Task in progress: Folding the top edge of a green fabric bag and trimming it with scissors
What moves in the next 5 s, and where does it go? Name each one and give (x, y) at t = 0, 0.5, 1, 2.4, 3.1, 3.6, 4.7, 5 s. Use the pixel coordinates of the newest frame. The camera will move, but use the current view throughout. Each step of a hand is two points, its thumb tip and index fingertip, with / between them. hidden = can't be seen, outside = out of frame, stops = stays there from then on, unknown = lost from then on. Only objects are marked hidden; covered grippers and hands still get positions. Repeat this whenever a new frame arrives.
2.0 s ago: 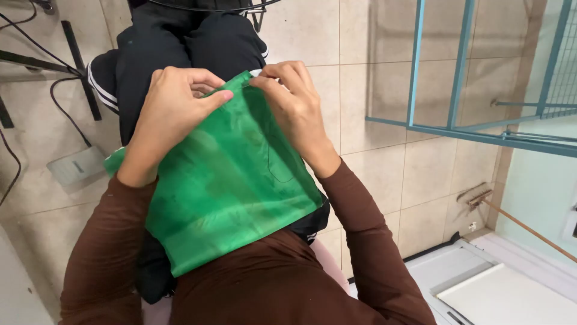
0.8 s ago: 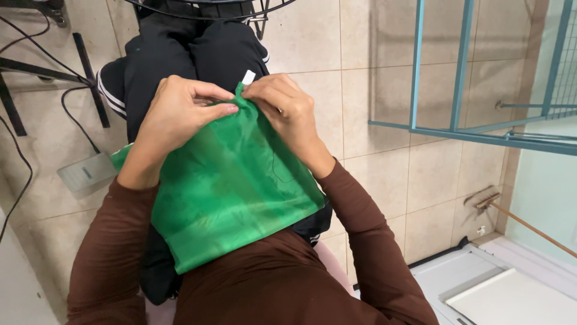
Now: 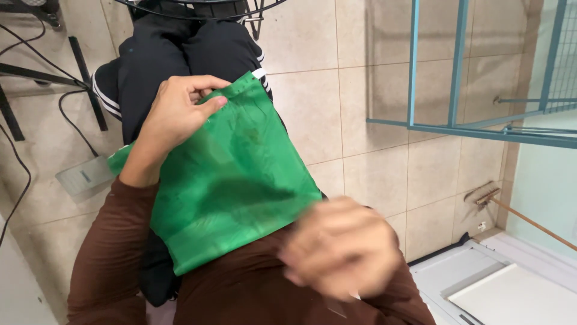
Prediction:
sewing needle with dark thread: (335, 309) (285, 180) (253, 101) (226, 99) (213, 109) hidden (219, 105) (219, 105)
left hand: (223, 100)/(230, 91) (222, 98)/(227, 82) (215, 102)/(214, 95) (215, 113)/(216, 103) (220, 112)/(221, 101) (214, 103)/(217, 96) (203, 117)/(206, 111) (205, 118)/(206, 111)

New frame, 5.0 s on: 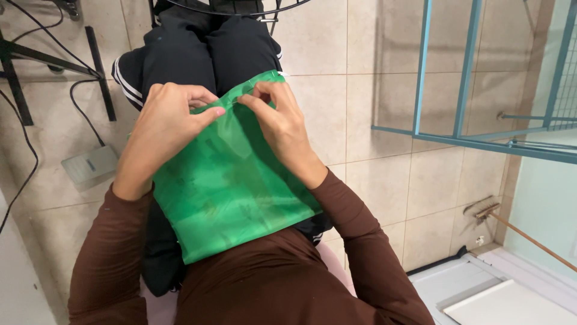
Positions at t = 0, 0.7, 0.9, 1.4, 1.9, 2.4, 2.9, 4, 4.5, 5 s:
sewing needle with dark thread: (234, 102) (232, 103) (232, 102) (233, 103) (244, 107) (245, 108) (241, 110) (542, 297) (341, 179) (222, 109)
left hand: (219, 113)/(220, 107) (220, 116)/(220, 106) (222, 117)/(222, 106) (221, 118)/(223, 107) (226, 121)/(231, 106) (226, 122)/(230, 110) (231, 123)/(235, 109) (218, 109)/(229, 101) (219, 108)/(229, 99) (200, 120)/(200, 116)
right hand: (256, 97)/(242, 101) (250, 100)/(240, 102) (250, 99)/(240, 101) (250, 102)/(241, 105) (257, 101)/(251, 105) (256, 103)/(252, 103) (250, 114)/(246, 111) (482, 261)/(503, 271) (516, 266)/(537, 250) (238, 106)/(229, 106)

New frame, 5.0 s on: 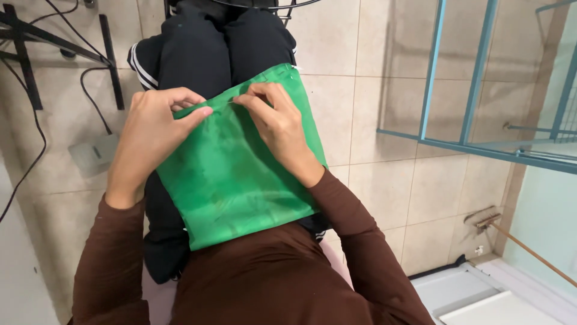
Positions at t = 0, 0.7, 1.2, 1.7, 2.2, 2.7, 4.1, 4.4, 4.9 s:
sewing needle with dark thread: (230, 102) (230, 108) (220, 123) (301, 185) (520, 205) (205, 107) (209, 113) (215, 114) (206, 124)
left hand: (208, 111)/(208, 107) (212, 123)/(215, 111) (221, 127)/(225, 118) (197, 112)/(195, 113) (190, 109)/(192, 110) (188, 111)/(189, 114) (200, 126)/(202, 116) (209, 126)/(210, 116) (207, 126)/(210, 114)
right hand: (247, 99)/(238, 99) (240, 102)/(235, 105) (225, 126)/(220, 119) (341, 183)/(333, 176) (497, 200)/(494, 192) (223, 103)/(216, 102) (215, 111)/(212, 112) (221, 113)/(217, 114) (211, 128)/(204, 126)

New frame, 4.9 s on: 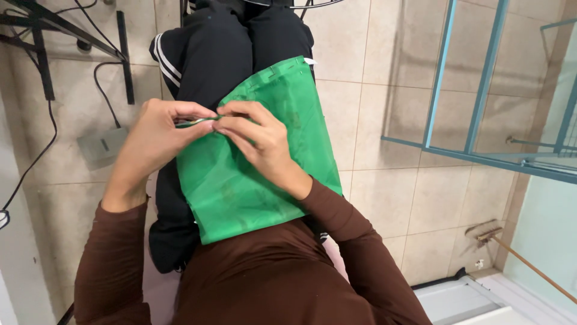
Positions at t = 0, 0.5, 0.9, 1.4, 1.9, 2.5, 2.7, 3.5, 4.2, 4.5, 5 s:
green fabric bag: (255, 162) (251, 150) (253, 154) (246, 153) (246, 151) (251, 148) (248, 148) (237, 150) (238, 150) stops
sewing needle with dark thread: (215, 123) (308, 272) (373, 274) (284, 100) (285, 96) (372, 134) (363, 127) (180, 100) (178, 106) (181, 106) (170, 118)
left hand: (214, 125)/(217, 114) (185, 107)/(188, 109) (187, 110)/(187, 96) (194, 133)/(193, 129) (170, 123)/(173, 121) (179, 122)/(180, 122) (184, 130)/(185, 112) (167, 110)/(161, 102) (172, 114)/(169, 108) (175, 116)/(176, 109) (177, 114)/(178, 108)
right hand: (219, 127)/(212, 125) (292, 269)/(291, 264) (359, 255)/(366, 252) (286, 95)/(284, 100) (289, 90)/(286, 97) (400, 123)/(397, 125) (374, 120)/(378, 126) (192, 98)/(185, 98) (187, 103)/(181, 103) (189, 102)/(184, 103) (178, 123)/(171, 115)

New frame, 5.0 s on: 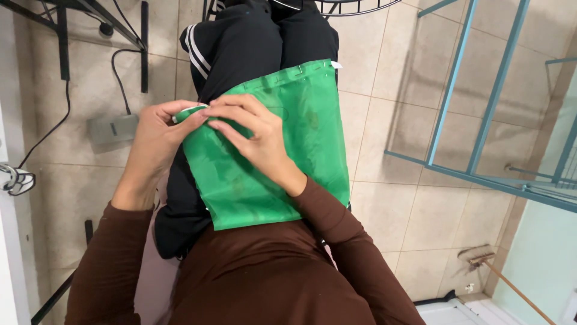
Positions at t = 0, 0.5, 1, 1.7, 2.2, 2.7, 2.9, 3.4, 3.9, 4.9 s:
green fabric bag: (269, 152) (260, 148) (259, 148) (256, 147) (260, 148) (262, 150) (263, 147) (258, 144) (255, 148) (270, 148)
sewing needle with dark thread: (205, 114) (319, 123) (250, 91) (191, 101) (191, 106) (186, 107) (180, 112) (273, 249) (232, 233) (60, 86)
left hand: (207, 111)/(208, 106) (189, 104)/(186, 99) (177, 105)/(175, 99) (181, 106)/(175, 101) (183, 115)/(183, 108) (186, 113)/(190, 107) (188, 111)/(190, 104) (172, 104)/(173, 98) (205, 138)/(206, 132) (59, 84)/(90, 116)
right hand: (211, 119)/(207, 111) (355, 114)/(355, 111) (257, 85)/(257, 82) (200, 99)/(193, 99) (200, 104)/(196, 104) (194, 112)/(188, 107) (187, 120)/(179, 118) (269, 241)/(256, 247) (259, 230)/(244, 228) (351, 73)/(356, 78)

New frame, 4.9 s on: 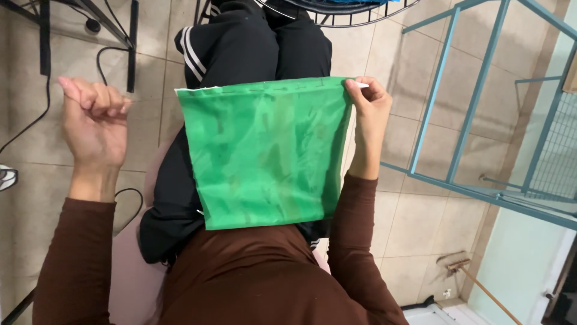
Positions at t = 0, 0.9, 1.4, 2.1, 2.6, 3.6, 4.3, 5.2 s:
green fabric bag: (267, 152) (286, 159) (286, 159) (282, 157) (287, 155) (292, 152) (279, 150) (283, 154)
sewing needle with dark thread: (59, 81) (210, 125) (286, 157) (270, 89) (248, 81) (246, 78) (304, 97) (238, 77)
left hand: (60, 79)/(88, 113) (209, 108)/(238, 91) (261, 153)/(271, 134) (225, 77)/(227, 75) (227, 74)/(222, 71) (228, 78)/(221, 69) (212, 71)/(201, 73) (214, 73)/(201, 82)
right hand: (347, 82)/(352, 87) (198, 147)/(202, 116) (298, 161)/(288, 152) (272, 91)/(278, 70) (256, 84)/(252, 80) (249, 83)/(248, 74) (328, 86)/(322, 81) (240, 83)/(241, 76)

